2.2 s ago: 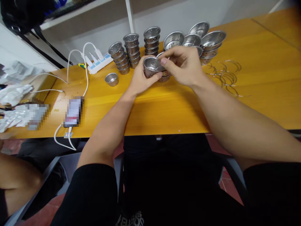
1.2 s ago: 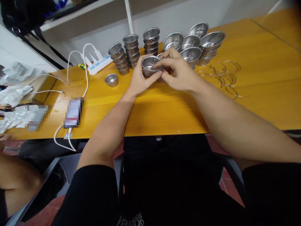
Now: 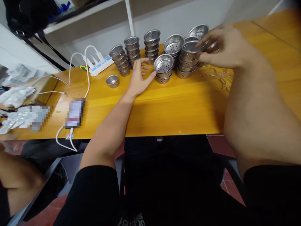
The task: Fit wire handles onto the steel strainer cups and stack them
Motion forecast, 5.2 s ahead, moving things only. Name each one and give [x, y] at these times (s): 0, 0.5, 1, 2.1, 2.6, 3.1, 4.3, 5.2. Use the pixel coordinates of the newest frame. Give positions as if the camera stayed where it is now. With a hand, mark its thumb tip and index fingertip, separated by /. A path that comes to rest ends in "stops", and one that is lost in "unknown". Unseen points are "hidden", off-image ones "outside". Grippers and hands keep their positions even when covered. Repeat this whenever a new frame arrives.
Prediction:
steel strainer cup: [113, 81] [125, 77] [135, 73] [141, 73] [141, 74] [140, 73] [151, 65] [156, 71]
curved wire handle: hidden hidden hidden hidden hidden [222, 62] [162, 57] [160, 66]
left hand: [158, 73]/[150, 60] [125, 60]/[111, 59] [142, 80]/[133, 67] [149, 78]/[141, 69] [149, 78]/[142, 69] [149, 80]/[140, 68] [163, 73]/[152, 56] [168, 86]/[157, 63]
right hand: [195, 61]/[194, 49] [189, 43]/[193, 50] [151, 99]/[159, 97] unknown

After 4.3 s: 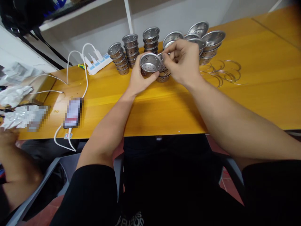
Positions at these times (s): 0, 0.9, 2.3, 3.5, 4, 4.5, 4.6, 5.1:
steel strainer cup: [150, 64] [155, 70] [148, 68] [133, 66] [137, 66] [141, 67] [142, 68] [150, 74]
short stack of steel strainer cups: [163, 73] [163, 73] [163, 73] [162, 65] [170, 61] [175, 56] stops
curved wire handle: [161, 56] [159, 64] [152, 65] hidden hidden hidden hidden hidden
left hand: [162, 72]/[151, 54] [167, 85]/[157, 62] [157, 77]/[151, 62] [143, 70]/[132, 58] [146, 73]/[136, 61] [147, 74]/[139, 60] [148, 75]/[140, 61] [153, 84]/[147, 68]
right hand: [153, 56]/[156, 53] [148, 65]/[151, 60] [150, 69]/[151, 66] [146, 93]/[142, 77] [151, 84]/[151, 62] [156, 77]/[158, 59] [157, 76]/[159, 57] [152, 83]/[151, 76]

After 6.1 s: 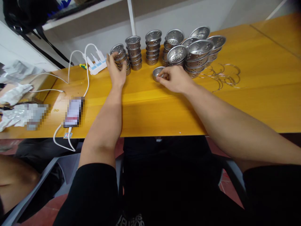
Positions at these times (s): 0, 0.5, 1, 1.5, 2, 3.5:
steel strainer cup: [117, 51] [117, 57] [111, 58] [137, 64] [122, 64] [121, 64]
steel strainer cup: [120, 58] [118, 64] [113, 66] [138, 72] [124, 72] hidden
steel strainer cup: hidden hidden hidden [141, 79] [127, 77] [125, 79]
pair of nested steel strainer cups: [127, 70] [125, 75] [122, 77] [107, 75] stops
left hand: [125, 60]/[117, 55] [125, 61]/[114, 56] [121, 60]/[108, 55] [149, 64]/[138, 61] [132, 63]/[120, 62] [131, 62]/[117, 59]
right hand: [157, 79]/[157, 79] [157, 79]/[157, 79] [156, 79]/[157, 80] [155, 79]/[156, 80] [154, 80]/[154, 82] [151, 86]/[153, 86]

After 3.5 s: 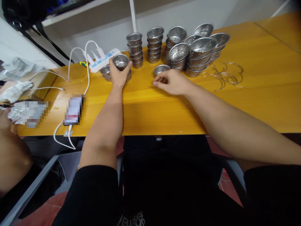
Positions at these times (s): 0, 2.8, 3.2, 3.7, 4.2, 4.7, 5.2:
steel strainer cup: [121, 62] [146, 69] [147, 70] [145, 71] stops
curved wire handle: hidden hidden [157, 56] [161, 70] [162, 67] [162, 68] [158, 70]
left hand: [132, 60]/[118, 57] [152, 77]/[145, 62] [154, 78]/[148, 64] [152, 79]/[145, 64] [149, 77]/[141, 66] [150, 77]/[140, 67] [151, 79]/[143, 67]

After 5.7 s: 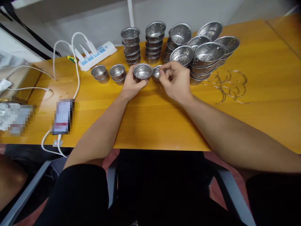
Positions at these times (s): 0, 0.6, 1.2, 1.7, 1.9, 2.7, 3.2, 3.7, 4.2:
steel strainer cup: [142, 72] [144, 73] [145, 73] [147, 75] [149, 76] [153, 78] [150, 78] [150, 77] [148, 74]
curved wire handle: [159, 71] [159, 70] [158, 71] [157, 71] [157, 71] [157, 73] [156, 77] [153, 80] [150, 74]
left hand: [151, 81]/[142, 66] [151, 82]/[144, 67] [153, 82]/[145, 67] [156, 86]/[147, 67] [158, 91]/[150, 66] [161, 92]/[155, 70] [158, 86]/[154, 72] [160, 90]/[154, 72] [157, 86]/[150, 67]
right hand: [155, 71]/[157, 72] [154, 69]/[158, 71] [154, 71]/[158, 72] [152, 70]/[157, 72] [151, 73]/[156, 73] [150, 73]/[156, 72] [157, 81]/[160, 77] [151, 84]/[159, 79] [150, 77]/[153, 71]

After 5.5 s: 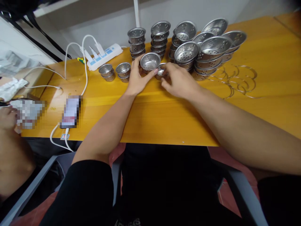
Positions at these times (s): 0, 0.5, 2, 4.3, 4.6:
steel strainer cup: hidden [156, 68] [162, 63] stops
steel strainer cup: [124, 70] [124, 70] [127, 68] [146, 69] [147, 70]
right hand: [157, 82]/[157, 71] [156, 78]/[155, 68] [153, 92]/[151, 91] unknown

